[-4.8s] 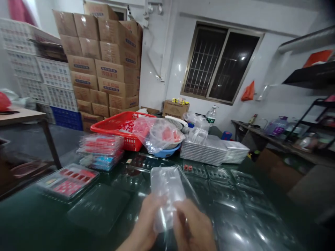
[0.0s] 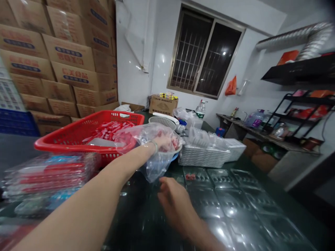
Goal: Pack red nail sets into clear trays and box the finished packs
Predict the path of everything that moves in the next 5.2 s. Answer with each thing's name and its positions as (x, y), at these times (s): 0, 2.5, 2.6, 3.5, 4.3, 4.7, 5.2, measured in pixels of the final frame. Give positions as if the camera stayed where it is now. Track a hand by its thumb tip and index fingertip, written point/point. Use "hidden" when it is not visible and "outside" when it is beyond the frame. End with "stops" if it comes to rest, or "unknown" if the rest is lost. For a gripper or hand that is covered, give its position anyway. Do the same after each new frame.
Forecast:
bunch of red nail sets: hidden hidden (113, 167) outside outside outside outside
right hand: (165, 195)/(160, 182) outside outside outside/(178, 249) outside outside outside

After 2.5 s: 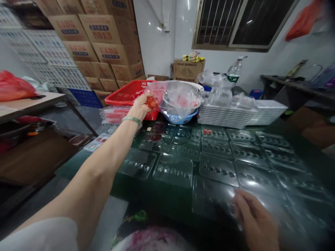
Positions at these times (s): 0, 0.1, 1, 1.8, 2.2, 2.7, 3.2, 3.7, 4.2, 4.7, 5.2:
bunch of red nail sets: hidden (144, 109) (181, 173) (170, 171) (166, 171) (170, 165) stops
red nail set: hidden hidden hidden hidden hidden (158, 163) (158, 153) (145, 140) (152, 129) stops
right hand: (238, 196)/(236, 192) (233, 194)/(232, 189) (188, 159)/(186, 156) (168, 154)/(167, 154) (162, 159)/(162, 158) (160, 159)/(163, 165) (159, 157)/(156, 150) (146, 140)/(147, 140) (152, 127)/(154, 127) (151, 127)/(154, 121) (167, 150)/(166, 147)

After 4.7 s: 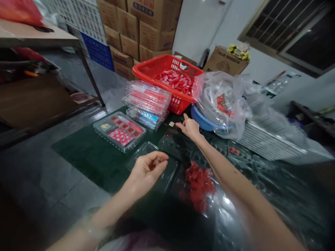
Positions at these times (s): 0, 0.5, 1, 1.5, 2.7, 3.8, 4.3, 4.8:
red nail set: hidden hidden (187, 147) (187, 147) (188, 170) (181, 175) (177, 176) (181, 154)
red nail set: hidden hidden hidden hidden hidden hidden (176, 193) (168, 179)
left hand: (169, 163)/(170, 161) (185, 170)/(187, 170) (192, 145)/(186, 147) (193, 145)/(189, 147) (196, 176)/(194, 177) (186, 183)/(182, 188) (180, 174)/(177, 181) (173, 156)/(172, 161)
right hand: (177, 123)/(182, 116) (199, 164)/(195, 158) (193, 146)/(191, 144) (191, 147)/(192, 148) (198, 179)/(198, 177) (189, 181)/(189, 184) (185, 183)/(184, 181) (184, 154)/(180, 153)

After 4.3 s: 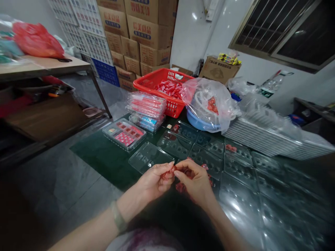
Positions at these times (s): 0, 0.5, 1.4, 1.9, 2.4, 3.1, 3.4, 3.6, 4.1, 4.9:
red nail set: (173, 169) (177, 151) (181, 131) (179, 129) stops
red nail set: (166, 175) (161, 167) (153, 155) (162, 151) (172, 151) (183, 130) stops
left hand: (173, 164)/(170, 170) (167, 150)/(167, 155) (153, 150)/(156, 150) (161, 148)/(163, 145) (173, 149)/(172, 147) (174, 128)/(176, 127) (182, 126)/(180, 128) (181, 128)/(180, 130) (189, 142)/(192, 139) (207, 161)/(201, 161)
right hand: (177, 171)/(176, 170) (177, 148)/(174, 148) (180, 130)/(180, 130) (178, 129)/(178, 122) (175, 153)/(173, 153) (184, 130)/(184, 132) (186, 130)/(185, 131) (187, 130)/(186, 132) (205, 148)/(207, 151) (205, 156)/(204, 161)

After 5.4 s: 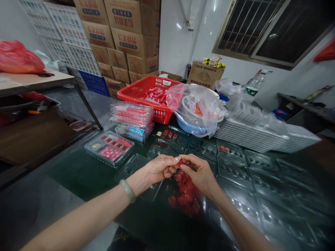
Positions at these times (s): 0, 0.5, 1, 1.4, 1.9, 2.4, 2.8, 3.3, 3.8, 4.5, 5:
red nail set: (179, 163) (176, 161) (179, 139) stops
red nail set: hidden hidden hidden hidden hidden (184, 166) (181, 167) (182, 174) (181, 168) (186, 140) (185, 141)
left hand: (181, 159)/(180, 164) (177, 152)/(179, 160) (165, 157)/(166, 158) (175, 170)/(176, 169) (183, 170)/(186, 168) (188, 167)/(183, 168) (185, 170)/(181, 165) (183, 169)/(181, 173) unknown
right hand: (183, 167)/(177, 159) (180, 161)/(180, 160) (180, 138)/(180, 140) (186, 142)/(186, 134) (190, 169)/(189, 171) (184, 165)/(184, 160) (182, 164)/(183, 162) (185, 170)/(186, 169) (183, 170)/(179, 163) (186, 140)/(185, 139) (188, 141)/(186, 136)

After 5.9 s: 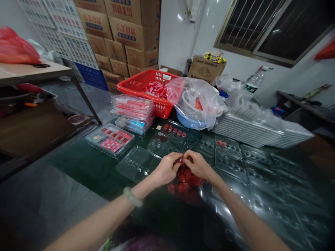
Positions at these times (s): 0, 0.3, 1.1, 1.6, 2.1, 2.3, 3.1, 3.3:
red nail set: hidden hidden hidden (186, 160) (173, 161) (164, 163) (155, 140) (153, 142)
left hand: (180, 163)/(186, 157) (187, 164)/(180, 162) (182, 169)/(181, 168) (185, 164)/(189, 159) (174, 159)/(170, 167) (167, 159)/(163, 165) (140, 142)/(139, 139) (135, 149)/(137, 148)
right hand: (185, 159)/(185, 162) (182, 156)/(183, 159) (187, 157)/(190, 154) (188, 157)/(191, 155) (175, 159)/(172, 158) (167, 167)/(163, 163) (153, 142)/(153, 140) (152, 143)/(152, 142)

